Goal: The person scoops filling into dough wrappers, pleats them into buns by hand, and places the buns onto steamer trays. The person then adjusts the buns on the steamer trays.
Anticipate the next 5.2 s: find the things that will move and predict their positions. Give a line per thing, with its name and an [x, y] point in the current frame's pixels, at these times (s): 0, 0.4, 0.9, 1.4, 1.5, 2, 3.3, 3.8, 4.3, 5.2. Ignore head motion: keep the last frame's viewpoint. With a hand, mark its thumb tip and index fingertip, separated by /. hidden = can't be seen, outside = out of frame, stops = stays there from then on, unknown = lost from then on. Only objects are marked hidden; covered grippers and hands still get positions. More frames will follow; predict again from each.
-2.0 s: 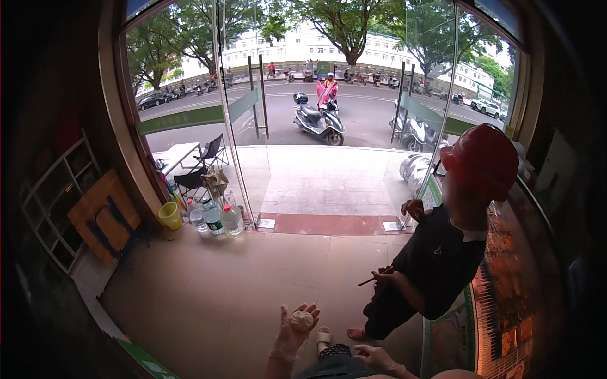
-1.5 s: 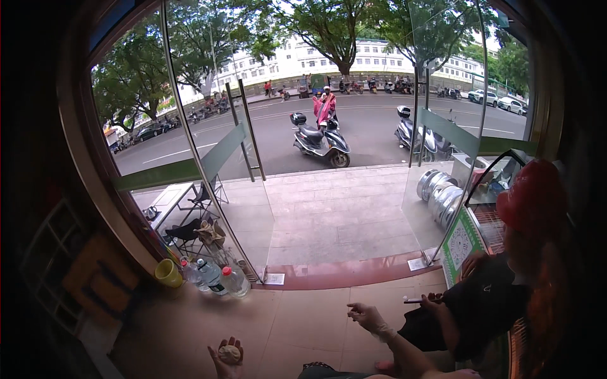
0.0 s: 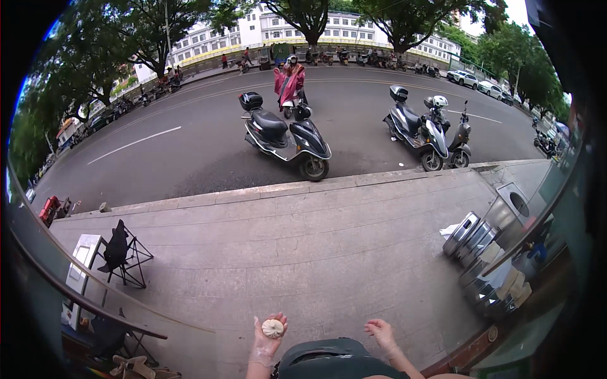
pleated white bun: [272, 328] [312, 189] [323, 134] [331, 134] [329, 131] [326, 120] stops
left hand: [250, 317]/[272, 314] [297, 180]/[314, 176] [314, 132]/[328, 131] [324, 134]/[334, 136] [322, 132]/[333, 134] [319, 119]/[328, 121] [318, 121]/[326, 123] stops
right hand: [369, 323]/[367, 319] [364, 224]/[363, 223] [324, 135]/[325, 129] [332, 130]/[331, 127] [330, 127]/[330, 125] [327, 118]/[329, 117] stops

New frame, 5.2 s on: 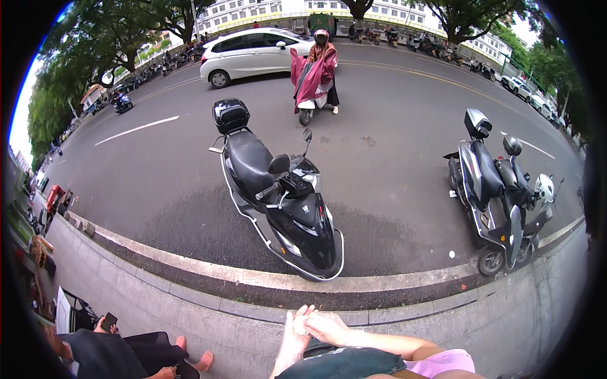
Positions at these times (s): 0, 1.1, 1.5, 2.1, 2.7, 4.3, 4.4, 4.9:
pleated white bun: [302, 324] [242, 352] outside hidden hidden hidden hidden hidden
left hand: [286, 312]/[307, 307] [218, 367]/[225, 339] outside unknown
right hand: [307, 329]/[307, 327] [256, 352]/[240, 338] outside unknown

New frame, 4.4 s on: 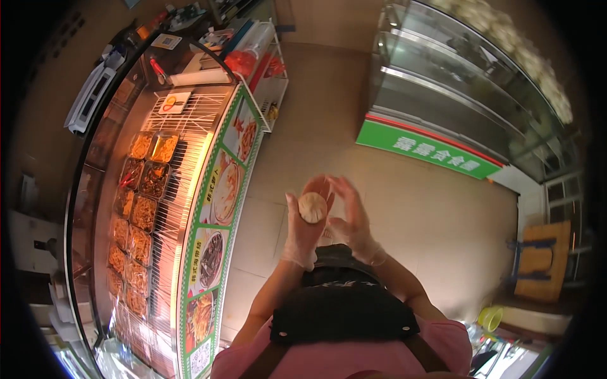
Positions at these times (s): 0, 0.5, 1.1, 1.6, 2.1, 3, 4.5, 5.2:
pleated white bun: [312, 208] [310, 60] [293, 4] outside outside outside outside outside
left hand: [286, 190]/[318, 176] [295, 56]/[322, 56] [286, 3]/[294, 3] outside outside outside outside outside
right hand: [328, 218]/[340, 176] [310, 68]/[302, 42] [296, 7]/outside outside outside outside outside outside

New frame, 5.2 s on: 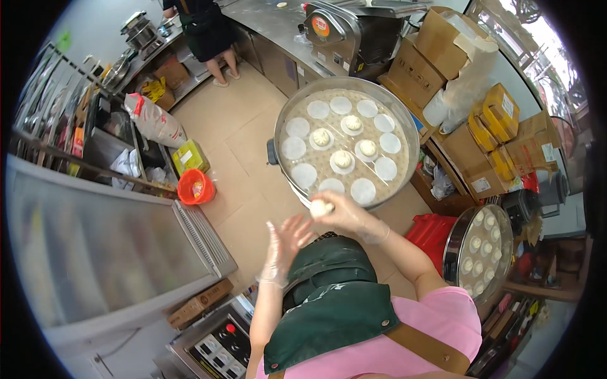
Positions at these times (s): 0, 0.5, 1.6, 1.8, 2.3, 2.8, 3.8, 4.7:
pleated white bun: [321, 208] [326, 111] hidden hidden hidden hidden hidden hidden
round dough wrapper: [282, 5] [282, 5] [282, 5] [282, 5] [277, 7] [278, 5] [294, 19] [295, 24]
flat metal filling spatula: hidden hidden [299, 29] [299, 29] [299, 29] [299, 29] [308, 29] [303, 44]
left hand: [266, 222]/[297, 214] [168, 171]/[190, 174] [239, 48]/[245, 53] [239, 38]/[244, 42] [252, 12]/[255, 18] [279, 9]/[283, 14] [293, 25]/[299, 29] [295, 29]/[301, 33]
right hand: [319, 220]/[312, 201] [321, 115]/[328, 106] [282, 20]/[286, 20] [284, 12]/[290, 13] [278, 10]/[282, 11] [278, 11]/[284, 14] [306, 32]/[311, 30] [302, 44]/[305, 47]

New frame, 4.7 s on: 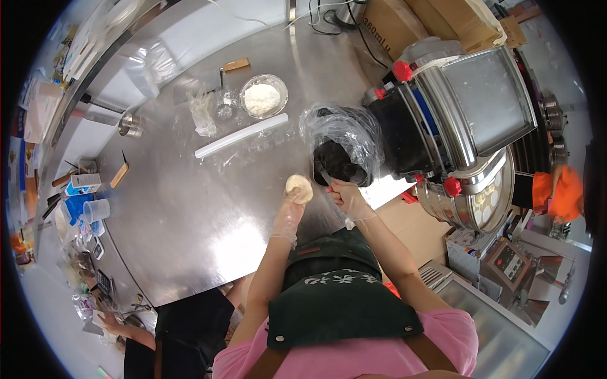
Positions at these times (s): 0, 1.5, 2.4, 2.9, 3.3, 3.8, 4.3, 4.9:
round dough wrapper: [299, 189] [308, 167] [300, 182] [303, 184] [301, 175] [310, 169] stops
flat metal filling spatula: [328, 180] [324, 180] [336, 166] [330, 179] [325, 170] [327, 176] [332, 180] [331, 178]
left hand: [299, 189]/[298, 178] [312, 165]/[306, 151] [295, 180]/[299, 168] [298, 182]/[303, 172] [281, 167]/[299, 162] [308, 165]/[308, 154] [312, 169]/[310, 153] [297, 160]/[308, 151]
right hand: [330, 183]/[328, 178] [337, 199]/[330, 180] [345, 174]/[337, 163] [336, 184]/[333, 185] [339, 188]/[333, 175] [338, 197]/[333, 180] [341, 199]/[332, 181] [344, 198]/[339, 178]

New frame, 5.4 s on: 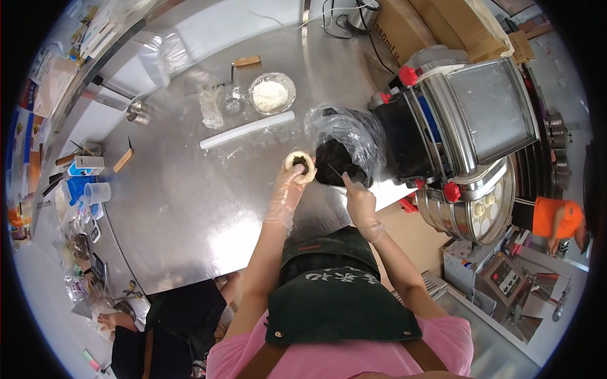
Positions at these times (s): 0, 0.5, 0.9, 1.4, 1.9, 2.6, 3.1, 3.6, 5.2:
round dough wrapper: [300, 167] [289, 173] [311, 170] [311, 170] [311, 174] [327, 182] [330, 186] [332, 189] [334, 183]
flat metal filling spatula: [340, 176] [331, 182] [325, 180] [330, 181] [346, 178] hidden hidden hidden hidden
left hand: [302, 166]/[297, 150] [289, 170]/[287, 159] [296, 159]/[310, 157] [314, 169]/[315, 158] [310, 172]/[313, 160] [331, 184]/[328, 162] [334, 189]/[335, 167] [336, 188]/[340, 174] [332, 187]/[341, 166]
right hand: [352, 191]/[346, 176] [342, 188]/[335, 185] [338, 196]/[334, 186] [342, 200]/[337, 184] [355, 192]/[354, 177] [341, 198]/[345, 188] stops

